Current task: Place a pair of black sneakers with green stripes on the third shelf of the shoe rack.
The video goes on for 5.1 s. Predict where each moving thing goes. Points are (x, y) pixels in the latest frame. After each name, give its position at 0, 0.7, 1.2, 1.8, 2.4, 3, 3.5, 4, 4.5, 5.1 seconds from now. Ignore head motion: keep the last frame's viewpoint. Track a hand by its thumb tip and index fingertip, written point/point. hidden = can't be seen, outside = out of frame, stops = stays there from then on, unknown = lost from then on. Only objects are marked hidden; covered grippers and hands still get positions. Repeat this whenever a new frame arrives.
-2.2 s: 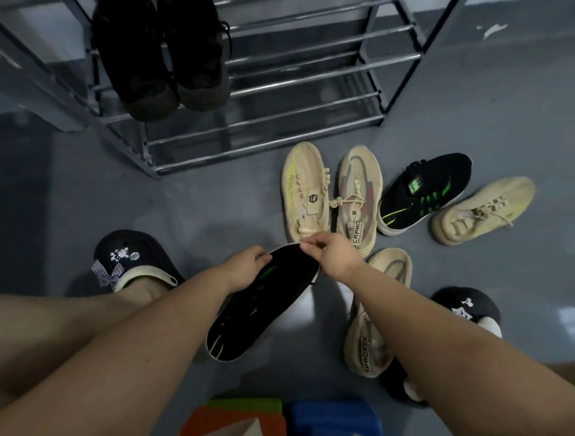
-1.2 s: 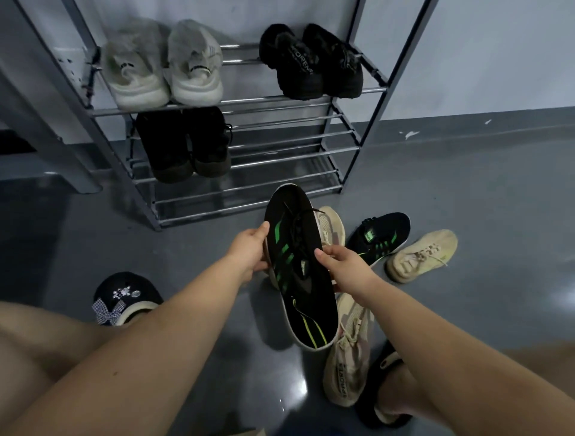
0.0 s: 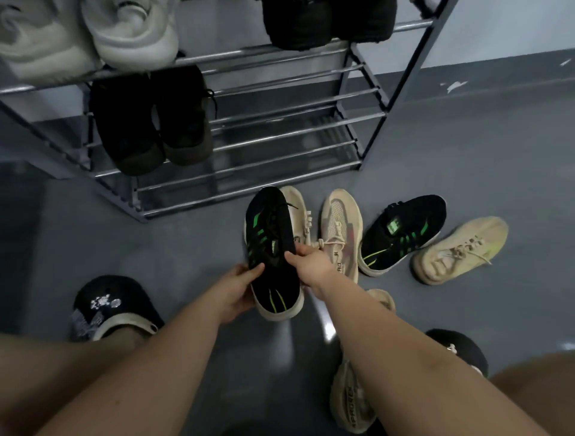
black sneaker with green stripes: (272, 253) (182, 281) (180, 269) (180, 269) (180, 269) (180, 269) (180, 269) (185, 279) (191, 279) (245, 254)
black sneaker with green stripes: (402, 234) (402, 234) (402, 234) (402, 234) (407, 231) (288, 235) (225, 267) (234, 266) (233, 266) (299, 255)
left hand: (266, 266)/(267, 264) (175, 281)/(170, 285) (280, 276)/(269, 243) (366, 260)/(362, 236) (380, 245)/(369, 228) (282, 276)/(275, 260) (214, 300)/(215, 291) (205, 316)/(183, 319) (194, 329)/(196, 313) (235, 312)/(237, 284)
right hand: (286, 254)/(282, 248) (196, 287)/(203, 277) (308, 279)/(313, 256) (396, 270)/(415, 253) (390, 251)/(390, 262) (301, 269)/(302, 268) (241, 292)/(249, 296) (238, 309)/(262, 291) (249, 303)/(249, 283) (310, 305)/(308, 281)

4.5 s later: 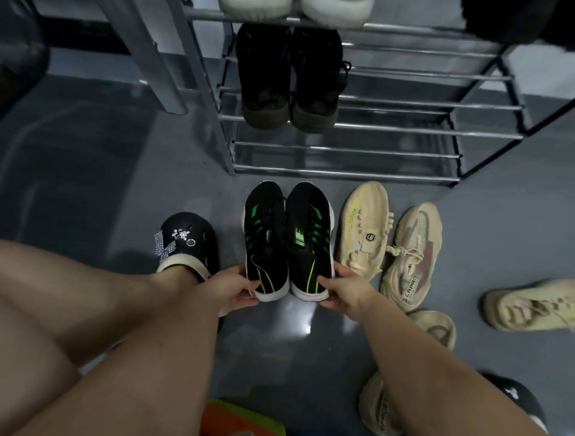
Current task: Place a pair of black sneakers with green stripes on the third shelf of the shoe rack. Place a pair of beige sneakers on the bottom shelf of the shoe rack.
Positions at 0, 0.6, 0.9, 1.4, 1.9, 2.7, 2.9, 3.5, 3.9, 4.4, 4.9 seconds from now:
black sneaker with green stripes: (266, 240) (338, 234) (383, 223) (430, 209) (469, 128) (436, 102) (432, 105) (434, 94) stops
black sneaker with green stripes: (309, 241) (394, 251) (449, 244) (505, 214) (530, 139) (487, 115) (484, 116) (486, 103) stops
beige sneaker with grey and pink panels: (422, 346) (422, 346) (422, 346) (422, 346) (422, 346) (422, 346) (422, 346) (422, 346) (422, 346) (422, 346) (412, 376)
left hand: (261, 286)/(262, 272) (319, 285)/(321, 259) (361, 279)/(364, 251) (422, 270)/(420, 248) (450, 176)/(458, 167) (430, 124)/(422, 120) (426, 126)/(419, 126) (404, 228)/(409, 182) (377, 308)/(391, 266) (432, 326)/(436, 292) (437, 328)/(429, 311)
right hand: (316, 281)/(317, 262) (393, 305)/(393, 282) (449, 303)/(444, 279) (529, 272)/(516, 251) (551, 189)/(545, 173) (500, 133)/(503, 138) (499, 134)/(500, 141) (453, 233)/(479, 196) (449, 357)/(463, 313) (460, 347)/(473, 317) (446, 327)/(448, 324)

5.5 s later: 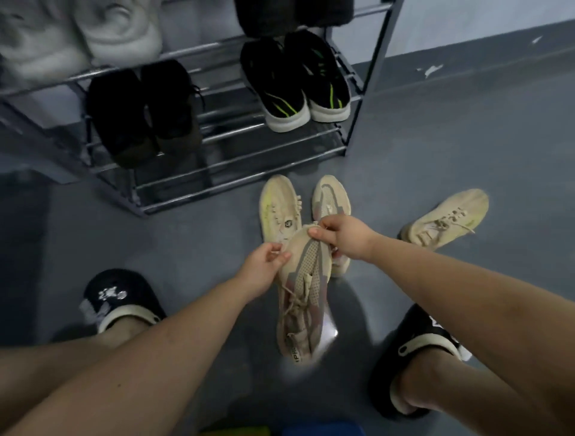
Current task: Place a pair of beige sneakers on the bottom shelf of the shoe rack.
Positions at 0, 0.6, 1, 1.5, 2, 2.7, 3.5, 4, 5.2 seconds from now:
beige sneaker with grey and pink panels: (304, 293) (210, 289) (197, 290) (197, 282) (197, 282) (197, 282) (197, 282) (196, 292) (185, 255)
beige sneaker with grey and pink panels: (332, 216) (332, 216) (332, 216) (332, 216) (332, 216) (329, 221) (278, 227) (240, 272) (230, 238)
left hand: (288, 253)/(285, 250) (184, 248)/(188, 252) (173, 260)/(177, 259) (205, 250)/(197, 239) (300, 257)/(294, 232) (328, 245)/(313, 235) (277, 256)/(261, 235) (211, 298)/(186, 284) (184, 289)/(185, 273)
right hand: (306, 230)/(321, 241) (201, 229)/(207, 231) (189, 236)/(193, 239) (235, 232)/(237, 214) (337, 259)/(341, 234) (332, 239)/(350, 238) (282, 254)/(284, 249) (242, 303)/(256, 290) (226, 261)/(243, 252)

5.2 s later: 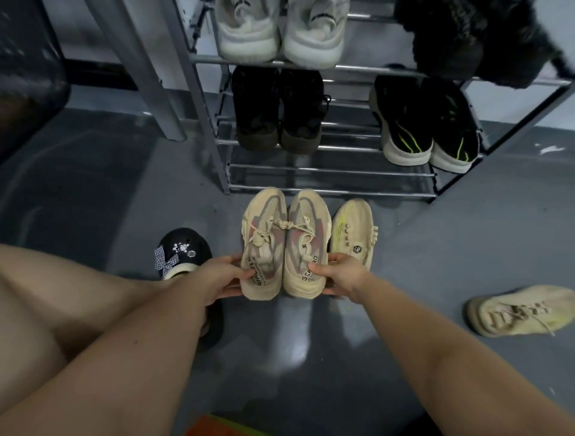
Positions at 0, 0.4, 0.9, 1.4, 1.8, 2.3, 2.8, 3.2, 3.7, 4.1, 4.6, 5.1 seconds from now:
beige sneaker with grey and pink panels: (263, 244) (262, 206) (262, 181) (259, 176) (259, 177) (257, 172) stops
beige sneaker with grey and pink panels: (306, 244) (302, 206) (296, 180) (291, 176) (291, 177) (291, 168) stops
beige sneaker with yellow accent: (523, 311) (523, 311) (523, 311) (523, 311) (523, 311) (523, 311) (523, 311) (523, 311) (516, 311) (472, 270) (374, 231) (367, 232)
left hand: (255, 275)/(256, 259) (252, 232)/(251, 222) (253, 186)/(254, 183) (274, 190)/(245, 173) (270, 190)/(236, 169) (337, 247)/(335, 210) (429, 296)/(432, 259) (480, 316)/(480, 284) (503, 316)/(477, 288) (464, 262)/(453, 256) (366, 242)/(354, 235) (354, 251)/(347, 241)
right hand: (303, 265)/(313, 261) (305, 226)/(311, 219) (302, 180)/(310, 178) (281, 193)/(299, 183) (285, 199)/(303, 176) (356, 256)/(370, 222) (465, 316)/(484, 288) (509, 336)/(533, 324) (516, 315)/(518, 330) (481, 277)/(482, 282) (376, 247)/(381, 243) (364, 248)/(369, 248)

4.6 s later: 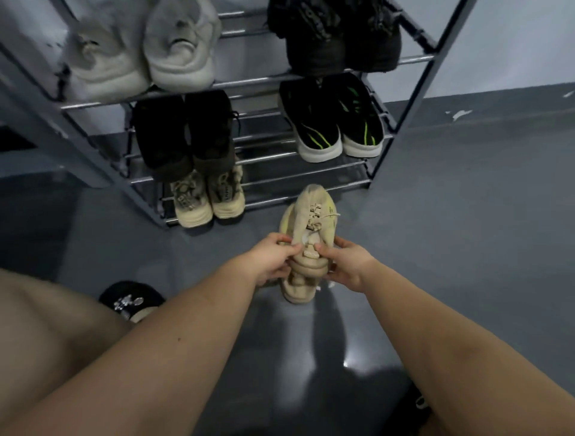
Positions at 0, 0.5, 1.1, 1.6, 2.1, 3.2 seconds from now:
beige sneaker with yellow accent: (297, 265) (297, 265) (297, 250) (299, 251) (302, 248) (311, 193)
beige sneaker with yellow accent: (314, 230) (307, 233) (336, 238) (345, 249) (344, 246) (348, 190)
left hand: (302, 245)/(293, 241) (295, 257)/(287, 248) (292, 262)/(278, 260) (292, 270)/(287, 274) (300, 278)/(287, 271) (307, 214)/(298, 210)
right hand: (313, 247)/(322, 240) (304, 251)/(313, 248) (339, 260)/(348, 249) (343, 273)/(350, 262) (338, 279)/(361, 271) (352, 215)/(359, 204)

